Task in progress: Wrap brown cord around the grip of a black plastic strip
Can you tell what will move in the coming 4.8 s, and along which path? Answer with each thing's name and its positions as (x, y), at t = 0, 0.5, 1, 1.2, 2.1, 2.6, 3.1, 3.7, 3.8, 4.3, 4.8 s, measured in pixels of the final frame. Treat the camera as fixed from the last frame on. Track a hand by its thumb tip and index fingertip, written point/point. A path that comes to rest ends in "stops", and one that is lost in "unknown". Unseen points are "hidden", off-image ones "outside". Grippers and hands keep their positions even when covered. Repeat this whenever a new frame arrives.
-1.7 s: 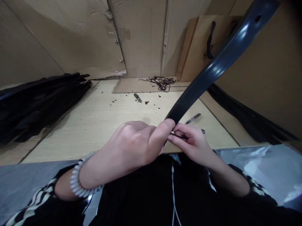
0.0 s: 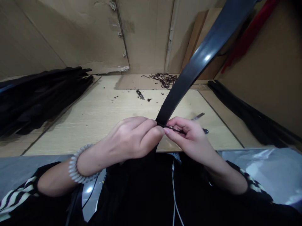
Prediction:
long black plastic strip: (175, 96) (168, 94) (168, 96) (168, 98) (173, 99) (175, 100) (174, 100) (174, 101) (174, 102) (177, 105) (167, 106)
brown cord: (166, 127) (159, 125) (159, 127) (159, 125) (162, 122) (164, 122) (163, 126) stops
left hand: (159, 133)/(155, 138) (149, 128)/(148, 131) (153, 128)/(146, 129) (151, 125)/(141, 127) (152, 126)/(136, 133) (156, 127)/(140, 132) (156, 128)/(140, 125) (157, 132)/(143, 124) (158, 132)/(145, 124) (163, 133)/(160, 129) (148, 120)/(165, 143)
right hand: (162, 130)/(164, 133) (155, 130)/(154, 131) (154, 132)/(155, 128) (155, 131)/(157, 129) (160, 127)/(155, 127) (163, 127)/(155, 125) (163, 128)/(153, 125) (164, 129)/(155, 122) (164, 130)/(155, 122) (162, 130)/(163, 127) unknown

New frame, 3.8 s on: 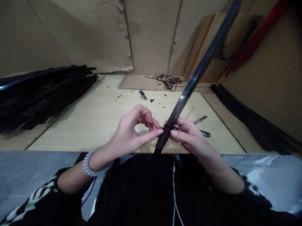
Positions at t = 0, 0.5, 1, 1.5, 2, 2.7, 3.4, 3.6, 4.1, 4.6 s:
long black plastic strip: (180, 104) (181, 107) (172, 108) (167, 108) (171, 109) (178, 109) (181, 110) (182, 110) (185, 110) (173, 108)
brown cord: (168, 129) (166, 128) (165, 129) (165, 130) (161, 129) (163, 127) (164, 129) (164, 130) (166, 130) (163, 128)
left hand: (162, 134)/(150, 126) (167, 135)/(164, 131) (152, 121)/(168, 145) (149, 121)/(165, 145) (156, 123)/(170, 138) (163, 143)/(160, 147) (168, 143)/(162, 146) (172, 148)/(156, 144) (173, 141)/(160, 140) (158, 126)/(165, 136)
right hand: (168, 132)/(159, 123) (166, 132)/(167, 129) unknown

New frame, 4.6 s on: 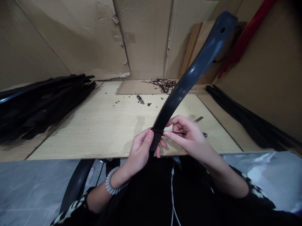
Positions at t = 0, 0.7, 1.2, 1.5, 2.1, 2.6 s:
long black plastic strip: (167, 111) (163, 107) (147, 126) (138, 137) (136, 134) (131, 111)
brown cord: (159, 131) (157, 131) (171, 133) (166, 132) (154, 132) (159, 122)
left hand: (153, 129)/(161, 139) (145, 124)/(161, 129) unknown
right hand: (162, 133)/(165, 131) (162, 134)/(161, 140) (193, 124)/(191, 129) (194, 134)/(194, 139) (171, 130)/(176, 137) (172, 158)/(166, 164)

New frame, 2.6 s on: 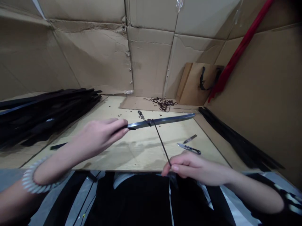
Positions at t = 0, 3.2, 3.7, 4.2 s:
long black plastic strip: (137, 126) (116, 132) stops
brown cord: (159, 137) (162, 128) (149, 157) (159, 126)
left hand: (126, 132)/(124, 132) (95, 136)/(105, 132) unknown
right hand: (170, 169)/(164, 177) (182, 173)/(168, 163) (175, 141)/(174, 145) (183, 150)/(175, 141)

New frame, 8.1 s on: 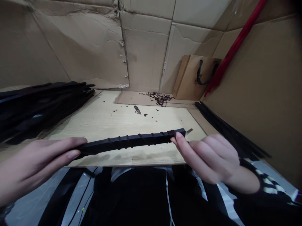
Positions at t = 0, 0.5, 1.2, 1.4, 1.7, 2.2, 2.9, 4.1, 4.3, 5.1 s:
long black plastic strip: (106, 145) (120, 147) (126, 146) (126, 148) (127, 152) (130, 154) (131, 154) (142, 161) (141, 158) (135, 159)
brown cord: (153, 139) (185, 138) (181, 130) (184, 131) (191, 139) (197, 145) (191, 141) (193, 145) (188, 140) (193, 145)
right hand: (177, 137)/(179, 138) (204, 151)/(203, 153) (200, 136)/(174, 115) (198, 140)/(178, 120) (205, 148)/(184, 129) (206, 155)/(191, 132) (202, 151)/(182, 130) (206, 152)/(192, 132) (194, 152)/(189, 128) (207, 115)/(195, 107)

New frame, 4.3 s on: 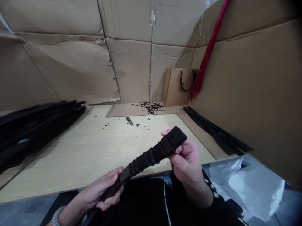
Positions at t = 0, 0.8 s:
brown cord: (165, 146) (173, 150)
right hand: (171, 156)/(165, 135) (180, 123)/(172, 115)

